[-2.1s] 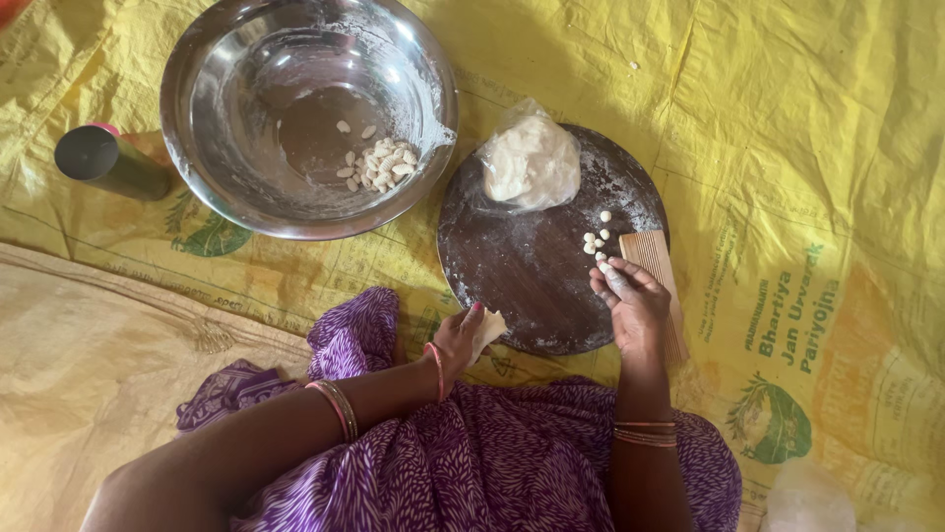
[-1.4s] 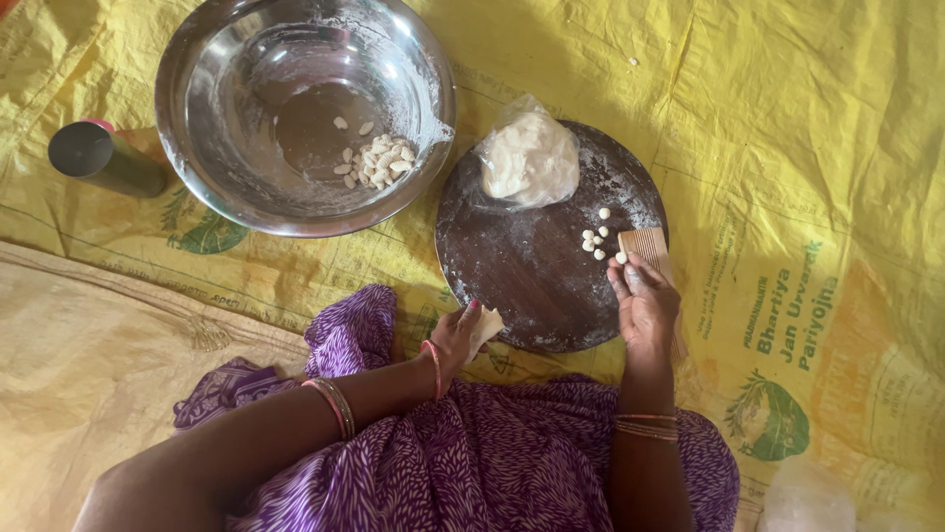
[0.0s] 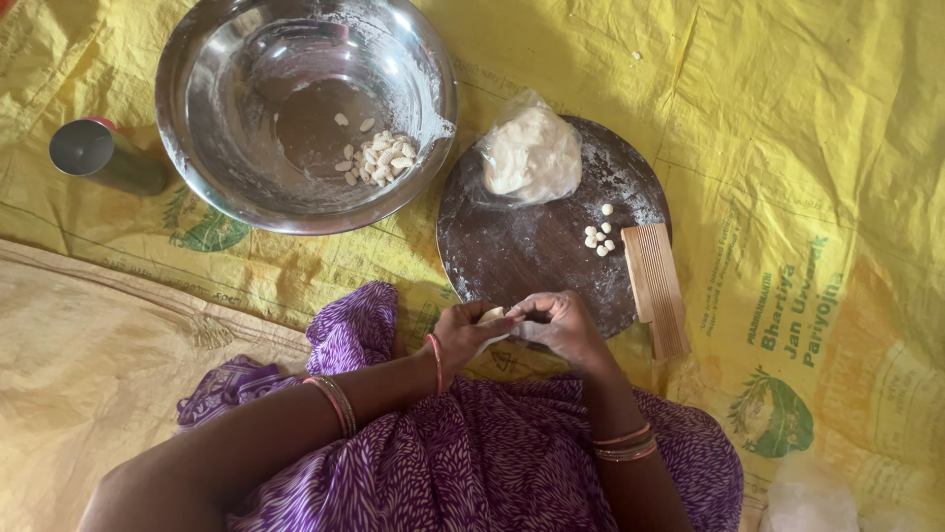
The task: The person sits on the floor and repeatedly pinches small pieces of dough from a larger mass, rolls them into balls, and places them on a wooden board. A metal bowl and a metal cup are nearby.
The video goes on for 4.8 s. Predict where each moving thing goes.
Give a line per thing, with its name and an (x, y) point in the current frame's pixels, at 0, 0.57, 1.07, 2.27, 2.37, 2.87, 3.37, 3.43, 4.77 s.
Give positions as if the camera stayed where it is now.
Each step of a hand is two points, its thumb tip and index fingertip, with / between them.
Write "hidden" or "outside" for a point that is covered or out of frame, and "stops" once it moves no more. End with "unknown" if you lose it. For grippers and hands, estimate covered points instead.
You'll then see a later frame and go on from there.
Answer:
elongated strip of dough: (495, 322) (518, 314) (490, 325) (488, 333) (489, 333) (491, 332) (489, 331) (489, 331) (480, 306)
left hand: (512, 324)/(508, 328) (527, 314)/(524, 317) (493, 324)/(488, 317) (487, 317)/(489, 324) (487, 318)/(487, 324) (487, 318)/(488, 322) (487, 317)/(489, 320) (486, 316)/(489, 320) (507, 316)/(508, 310)
right hand: (511, 326)/(512, 323) (559, 296)/(559, 288) (622, 280)/(618, 266) (616, 268)/(613, 254) (606, 273)/(609, 252) (628, 260)/(610, 263) (615, 266)/(613, 266) (613, 267)/(614, 263) (512, 306)/(508, 276)

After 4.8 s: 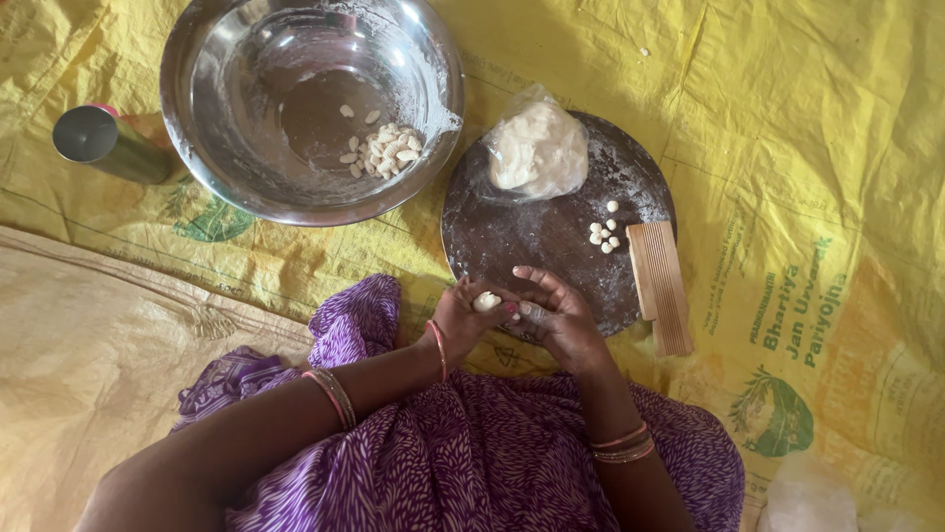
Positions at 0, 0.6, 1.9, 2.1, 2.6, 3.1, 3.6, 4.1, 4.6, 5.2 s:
elongated strip of dough: (487, 301) (490, 303) (475, 311) (474, 310) (484, 320) (484, 327) (491, 328) (493, 326) (512, 309) (504, 306)
small dough ball: hidden hidden hidden (613, 274) (623, 261) (639, 255) (627, 257) stops
left hand: (515, 312)/(516, 306) (510, 307)/(506, 302) (494, 307)/(493, 306) (496, 310)/(492, 317) (498, 310)/(498, 301) (502, 316)/(503, 310) (503, 315)/(503, 297) (501, 305)/(490, 284) (507, 306)/(511, 301) (508, 317)/(512, 303)
right hand: (520, 303)/(516, 273) (517, 306)/(519, 276) (601, 268)/(598, 272) (618, 270)/(621, 256) (624, 265)/(627, 254) (651, 260)/(655, 248) (633, 266)/(629, 261) (504, 314)/(507, 300) (538, 291)/(538, 286) (533, 293)/(529, 288)

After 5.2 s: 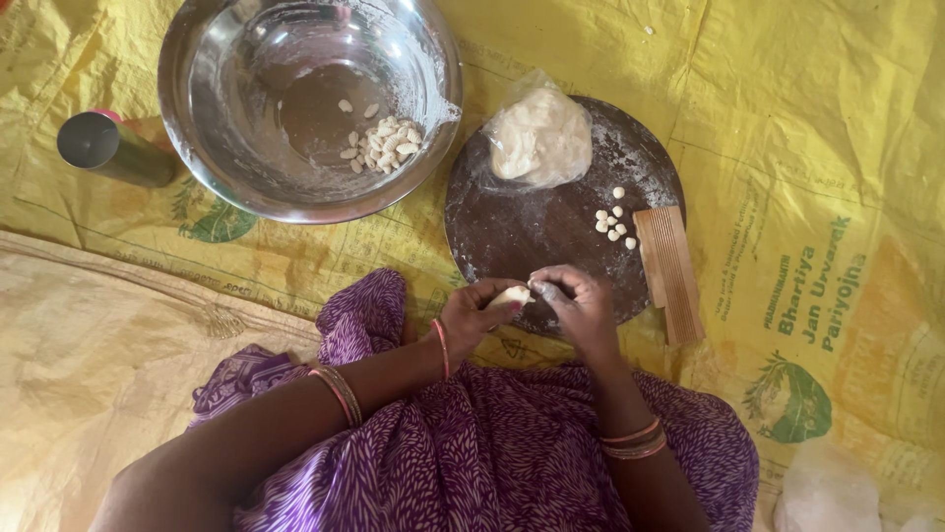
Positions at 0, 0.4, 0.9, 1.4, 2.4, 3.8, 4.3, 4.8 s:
elongated strip of dough: (511, 299) (505, 303) (517, 306) (508, 310) (509, 326) hidden (553, 255) (544, 276)
left hand: (515, 309)/(519, 296) (517, 314)/(513, 300) (522, 303)/(522, 303) (524, 299)/(523, 300) (529, 307)/(530, 311) (565, 204)/(602, 228) (535, 203)/(575, 216) (498, 213)/(552, 232)
right hand: (539, 284)/(536, 279) (523, 307)/(519, 290) (542, 292)/(534, 291) (525, 307)/(522, 288) (587, 262)/(586, 255) (582, 263)/(593, 197) (548, 260)/(573, 190) (536, 289)/(542, 240)

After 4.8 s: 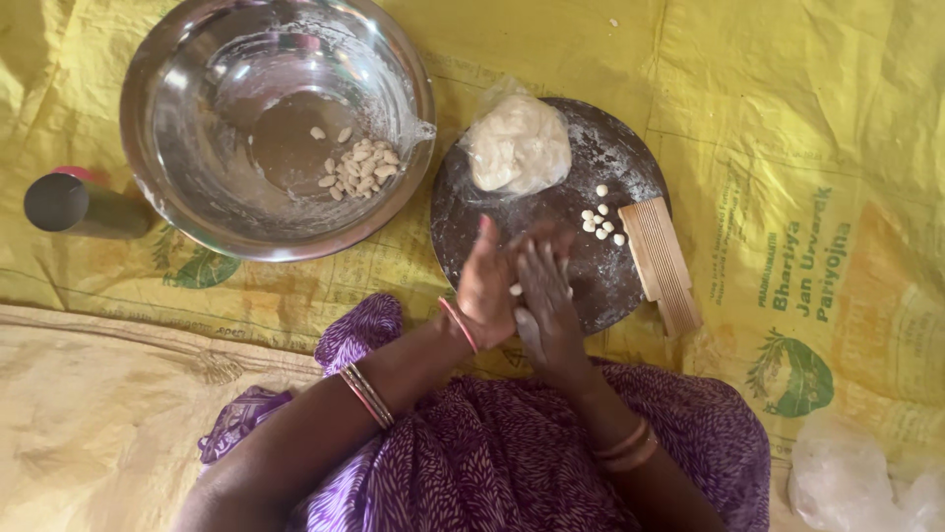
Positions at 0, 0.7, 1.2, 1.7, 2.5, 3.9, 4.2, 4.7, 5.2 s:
elongated strip of dough: (532, 290) (527, 293) (521, 301) (542, 310) (510, 330) (522, 346) (522, 345) (529, 334) (516, 326)
small dough ball: hidden (615, 203) (565, 184) stops
left hand: (478, 231)/(534, 243) (551, 311)/(557, 323) (532, 300)/(539, 309) (517, 295)/(513, 321) (532, 330)/(524, 322) (528, 330)/(525, 329) (542, 352)/(534, 358) (542, 352)/(536, 359) (536, 338)/(528, 340)
right hand: (525, 305)/(526, 255) (615, 208)/(623, 197) (628, 230)/(625, 216) (564, 303)/(563, 286) (531, 328)/(527, 313) (538, 338)/(530, 325) (533, 329)/(529, 323) (543, 304)/(542, 298) (595, 269)/(598, 263)

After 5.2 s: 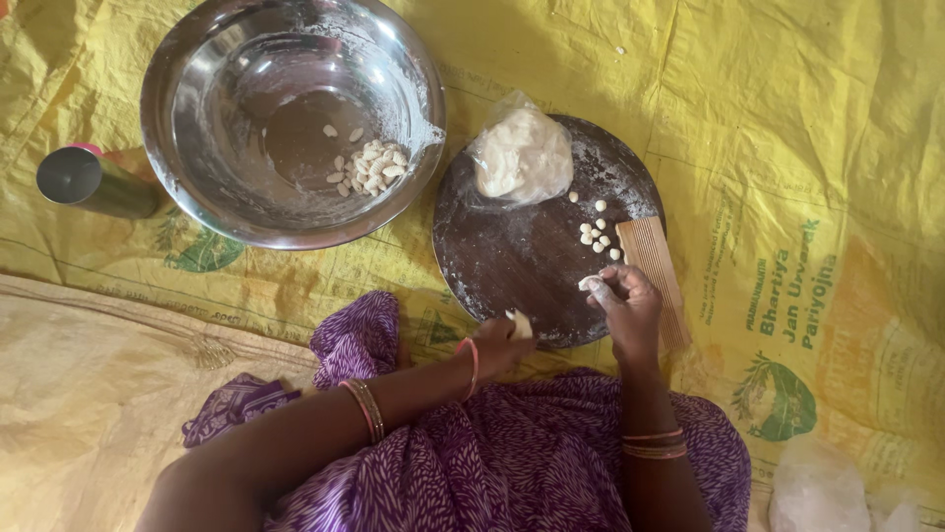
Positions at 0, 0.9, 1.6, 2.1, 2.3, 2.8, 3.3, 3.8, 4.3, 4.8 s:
elongated strip of dough: (520, 325) (535, 302) (547, 289) stops
small dough ball: (589, 284) (547, 299) (529, 283) hidden hidden hidden hidden (560, 284) (633, 241) (595, 225)
left hand: (535, 343)/(526, 346) (525, 305)/(526, 301) (495, 273)/(512, 266) (491, 263)/(516, 263) (480, 263)/(535, 274) (472, 259)/(529, 261) (447, 243)/(478, 234) (468, 285)/(499, 299) (471, 287)/(503, 304) (470, 283)/(507, 301)
right hand: (595, 280)/(599, 274) (557, 299)/(551, 292) (535, 315)/(530, 304) (570, 313)/(561, 296) (459, 320)/(476, 281) (487, 302)/(509, 289) (493, 316)/(480, 288) (577, 282)/(576, 285) (639, 241)/(642, 234) (594, 230)/(602, 213)

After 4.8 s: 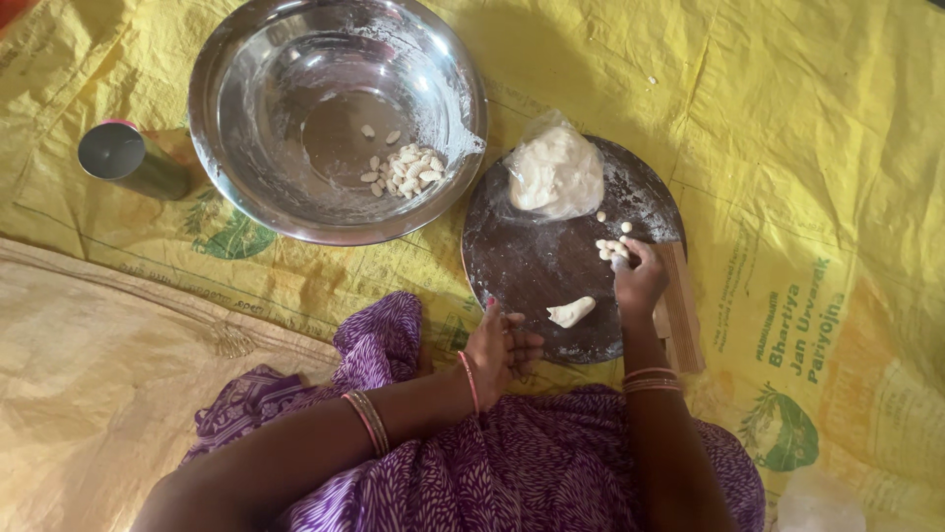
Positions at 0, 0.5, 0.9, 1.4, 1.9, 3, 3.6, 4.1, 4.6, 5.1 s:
elongated strip of dough: (571, 312) (571, 312) (571, 312) (571, 312) (544, 324) (545, 360) (549, 353) (546, 359) (537, 303) (532, 286)
small dough ball: (622, 251) (625, 229) stops
small pinch of dough: hidden hidden hidden hidden hidden hidden (568, 318) (597, 298) (592, 305) hidden
left hand: (493, 301)/(528, 322) (492, 302)/(527, 321) (488, 302)/(524, 323) (501, 309)/(534, 332) (539, 330)/(542, 330) (546, 345)/(545, 349) (548, 346)/(543, 352) (545, 352)/(542, 356) (538, 318)/(542, 313) (499, 289)/(541, 303)
right hand: (619, 256)/(629, 240) (648, 262)/(653, 253) (683, 263)/(688, 254) (599, 321)/(592, 293) (555, 347)/(559, 344) (558, 340)/(556, 338) (569, 318)/(571, 308) (599, 297)/(598, 287) (592, 307)/(591, 307) (513, 366)/(511, 359)

